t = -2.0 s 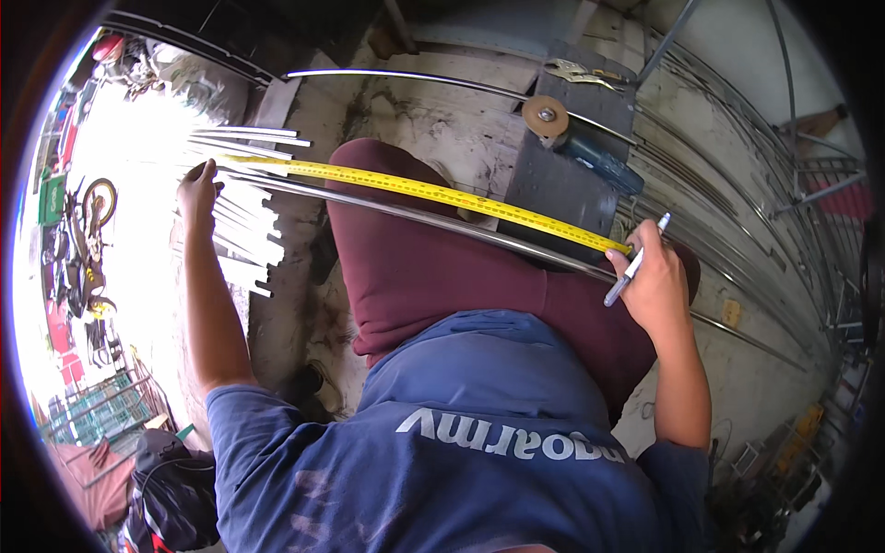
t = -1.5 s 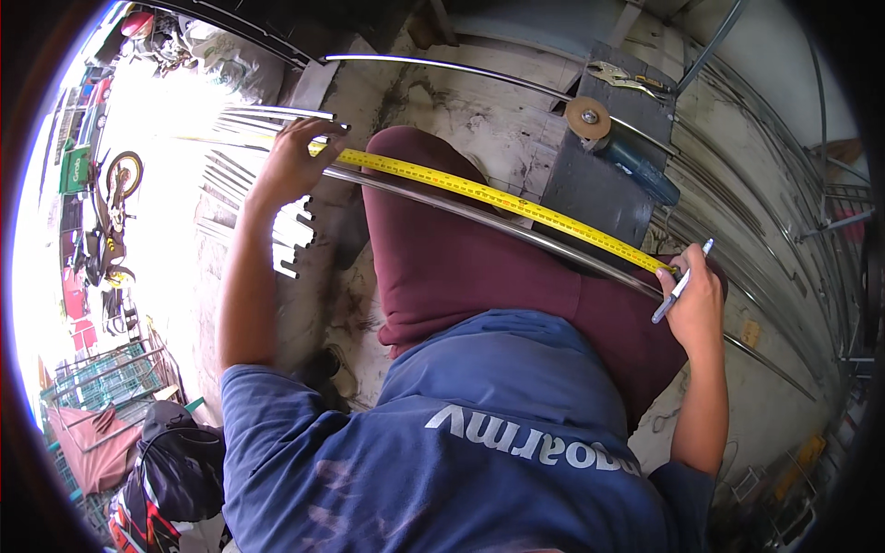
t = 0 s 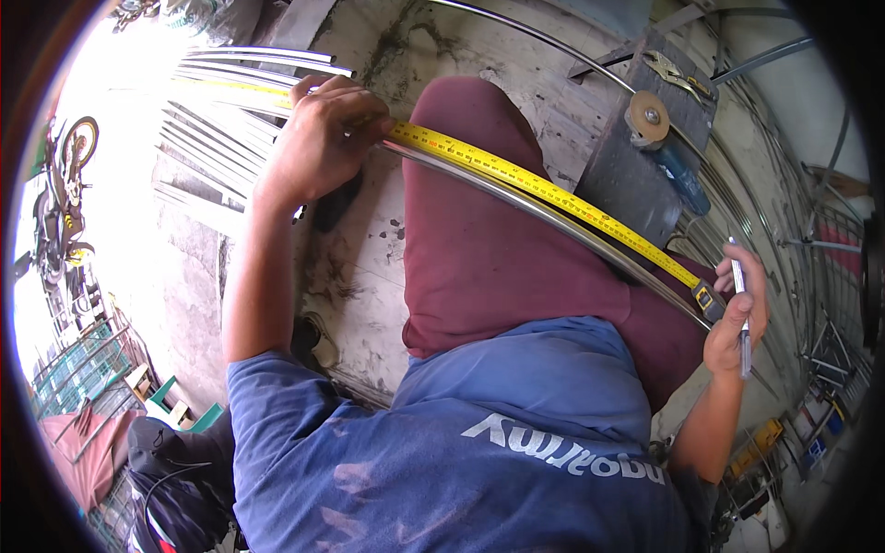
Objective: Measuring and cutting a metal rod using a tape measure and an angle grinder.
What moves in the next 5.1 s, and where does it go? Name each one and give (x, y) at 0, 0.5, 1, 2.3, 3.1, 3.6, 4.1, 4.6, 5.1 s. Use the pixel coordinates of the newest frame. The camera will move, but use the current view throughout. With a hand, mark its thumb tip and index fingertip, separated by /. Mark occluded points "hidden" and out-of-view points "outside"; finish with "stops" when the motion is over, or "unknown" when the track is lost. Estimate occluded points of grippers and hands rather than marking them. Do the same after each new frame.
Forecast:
yellow tape measure: (498, 169) (474, 159) (463, 159) (489, 109) (577, 94) (584, 93) (585, 111) (555, 111) (479, 112)
white marker pen: (741, 307) (703, 236) (632, 196) (746, 277) (781, 306) (789, 324) (797, 347) (755, 351) (721, 355)
long shiny metal rod: (512, 198) (534, 202) (545, 204) (523, 229) stops
left hand: (383, 121)/(380, 115) (392, 124)/(384, 119) (377, 125)/(374, 119) (330, 64)/(317, 54) (294, 31)/(277, 29) (300, 11)/(283, 9) (344, 38)/(337, 30) (230, 29)/(228, 23) (176, 43)/(177, 38)
right hand: (734, 277)/(731, 249) (687, 221)/(692, 221) (607, 216)/(624, 173) (719, 289)/(745, 265) (775, 296)/(783, 284) (782, 312)/(792, 301) (797, 334)/(807, 327) (752, 335)/(759, 332) (718, 336)/(722, 335)

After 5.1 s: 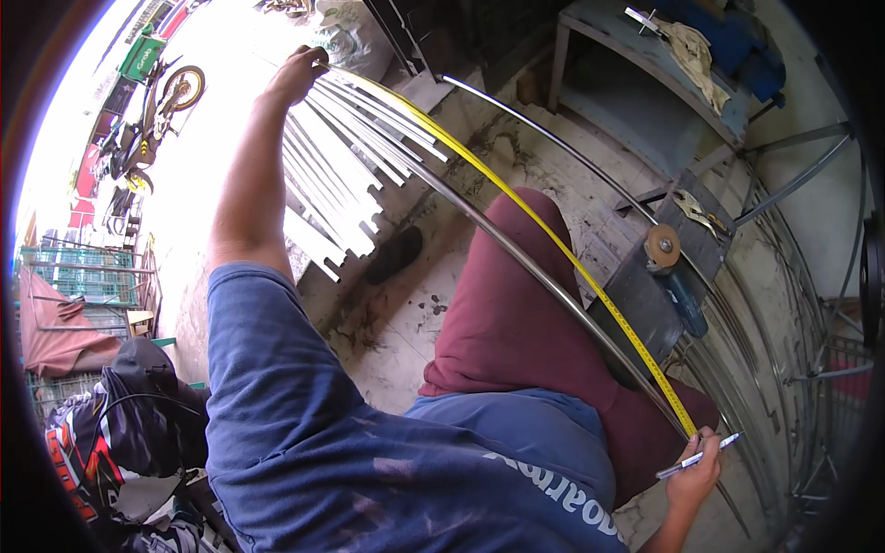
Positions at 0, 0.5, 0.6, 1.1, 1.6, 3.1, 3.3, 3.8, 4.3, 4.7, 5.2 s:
yellow tape measure: (532, 214) (492, 212) (489, 209) (478, 203) (479, 199) (522, 250) (518, 247) (505, 249) (502, 238) stops
white marker pen: (697, 456) (690, 452) (688, 451) (687, 436) (689, 434) (692, 452) (687, 446) (595, 322) (522, 300) stops
long shiny metal rod: (532, 265) (502, 238) (499, 238) (490, 229) (490, 226) (523, 275) (521, 275) (514, 267) (503, 253) (505, 255) (508, 259)
left hand: (326, 65)/(327, 61) (315, 75)/(315, 68) (314, 74)/(313, 68) (304, 72)/(304, 66) (306, 77)/(306, 69) (390, 139)/(386, 133) (390, 141)/(384, 137) (388, 144)/(385, 133) stops
right hand: (695, 439)/(700, 438) (688, 437)/(696, 433) (689, 432)/(694, 429) (687, 422)/(692, 421) (691, 419)/(698, 416) (683, 439)/(696, 436) (671, 439)/(694, 435) (558, 334)/(574, 328) (508, 276)/(522, 273) stops

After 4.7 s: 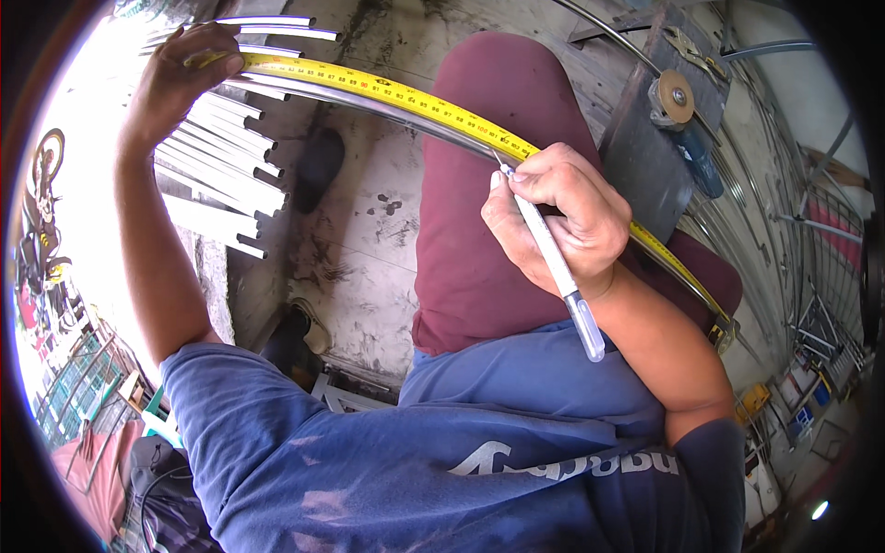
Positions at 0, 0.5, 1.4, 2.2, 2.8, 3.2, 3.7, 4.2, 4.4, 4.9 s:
yellow tape measure: (442, 111) (448, 112) (514, 149) (709, 169) (639, 215) (656, 222) stops
white marker pen: (552, 257) (550, 257) (714, 331) (724, 222) (648, 188) (658, 182) stops
long shiny metal rod: (467, 141) (472, 144) (515, 175) (698, 292) (664, 265) (601, 220) (687, 200) (646, 67) (642, 70) (634, 101)
left hand: (236, 60)/(232, 52) (235, 67)/(234, 56) (218, 64)/(215, 56) (709, 220)/(739, 222) (586, 204)/(625, 185) (402, 66)/(395, 30) outside (631, 30)/outside outside (628, 70)/(593, 36)
right hand: (501, 183)/(531, 192) (501, 181)/(532, 191) (723, 301)/(728, 302) (702, 217)/(742, 206) (629, 202)/(658, 179) (671, 251)/(681, 218) (729, 275)/(733, 284) (750, 226)/(756, 229) (751, 228)/(755, 231) (759, 253)/(759, 247)

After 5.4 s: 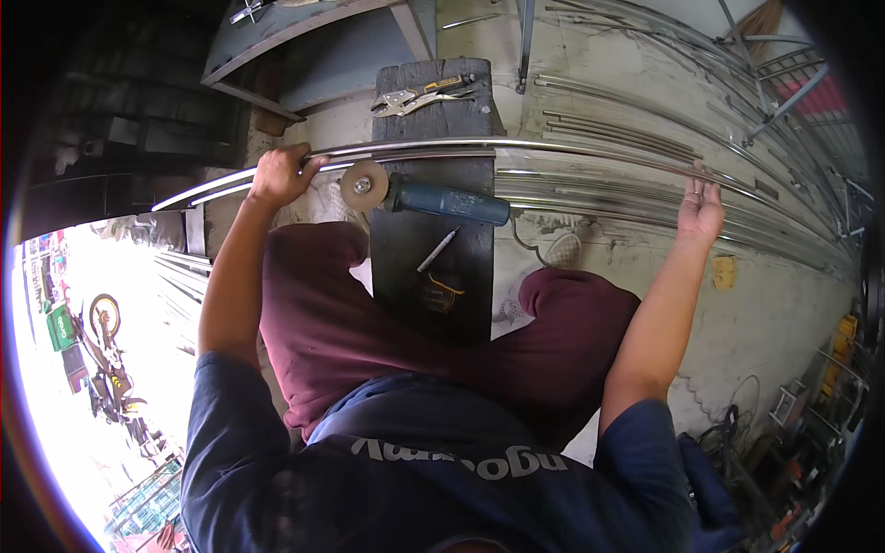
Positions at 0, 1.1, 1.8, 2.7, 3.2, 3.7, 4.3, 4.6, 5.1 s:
long shiny metal rod: (484, 141) (425, 160) (454, 165) (468, 167) (467, 165) (468, 164) (459, 162) (442, 160) (416, 163)
left hand: (325, 160)/(301, 163) (321, 184)/(307, 161) (299, 187)/(295, 167) (297, 187)/(295, 168) (296, 188)/(296, 169) (296, 186)/(294, 167) (297, 185)/(293, 167) (290, 185)/(290, 167) (298, 192)/(295, 171)
right hand: (713, 186)/(708, 173) (719, 182)/(711, 182) (708, 186)/(691, 185) (693, 178)/(683, 181) (692, 174)/(684, 179) (688, 169)/(676, 172) (633, 144)/(626, 165) (629, 146)/(624, 156) (633, 158)/(626, 158)

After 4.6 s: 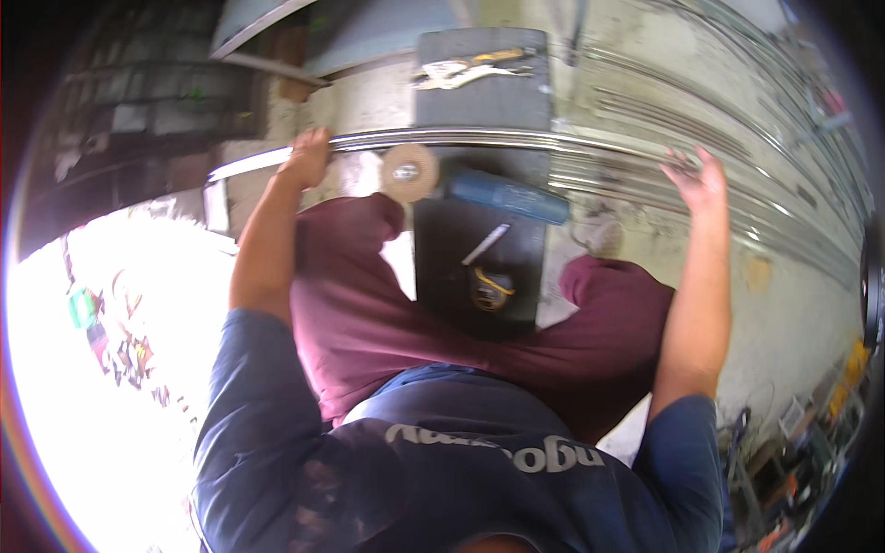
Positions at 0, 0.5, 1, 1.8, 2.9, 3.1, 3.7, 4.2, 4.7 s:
yellow tape measure: (489, 289) (489, 289) (489, 289) (489, 289) (489, 289) (489, 289) (501, 278) (374, 405) (319, 318)
long shiny metal rod: (498, 137) (470, 137) (512, 114) (464, 154) (374, 329) (429, 275) (415, 303) (328, 341) (328, 341)
left hand: (326, 155)/(325, 136) (335, 163)/(332, 141) (323, 155)/(307, 107) (203, 170)/(185, 161) (230, 290)/(223, 301) (219, 272)/(214, 275) (219, 292)/(215, 272) (370, 392)/(376, 361) (176, 283)/(184, 276)
right hand: (693, 144)/(685, 151) (694, 154)/(686, 152) (688, 144)/(689, 142) (735, 239)/(724, 223) (523, 360)/(496, 369) (479, 405)/(461, 408) (517, 297)/(510, 246) (370, 432)/(368, 364) (591, 374)/(596, 362)

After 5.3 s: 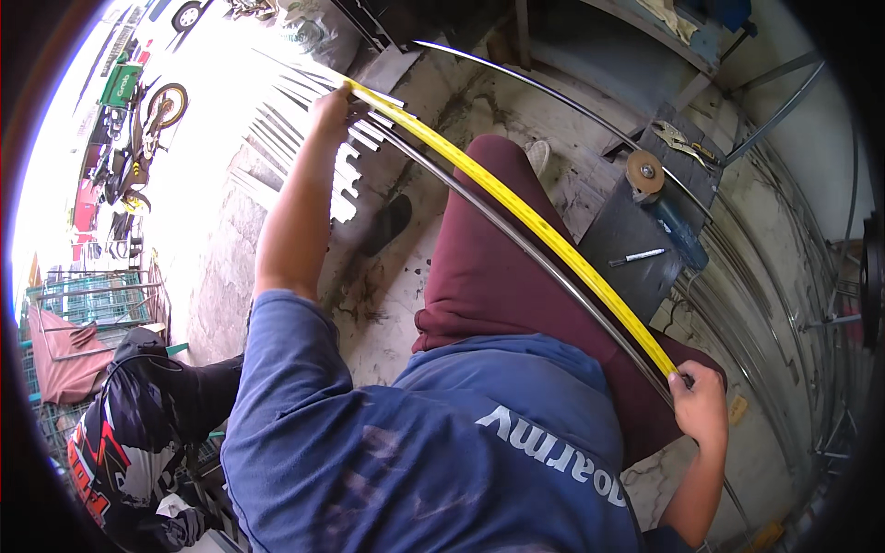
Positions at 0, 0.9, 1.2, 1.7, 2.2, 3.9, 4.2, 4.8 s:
yellow tape measure: (514, 205) (493, 185) (496, 179) (485, 188) (478, 185) stops
long shiny metal rod: (519, 241) (519, 241) (519, 241) (507, 226) stops
left hand: (352, 83)/(361, 94) (328, 79)/(339, 86) (330, 81)/(339, 86) (351, 93)/(350, 100) (374, 104)/(389, 107) (390, 123)/(411, 133) stops
right hand: (675, 376)/(676, 379) (657, 328)/(661, 322) (666, 327)/(669, 319) (642, 329)/(644, 331) (637, 332)/(639, 333) (624, 363)/(644, 337) stops

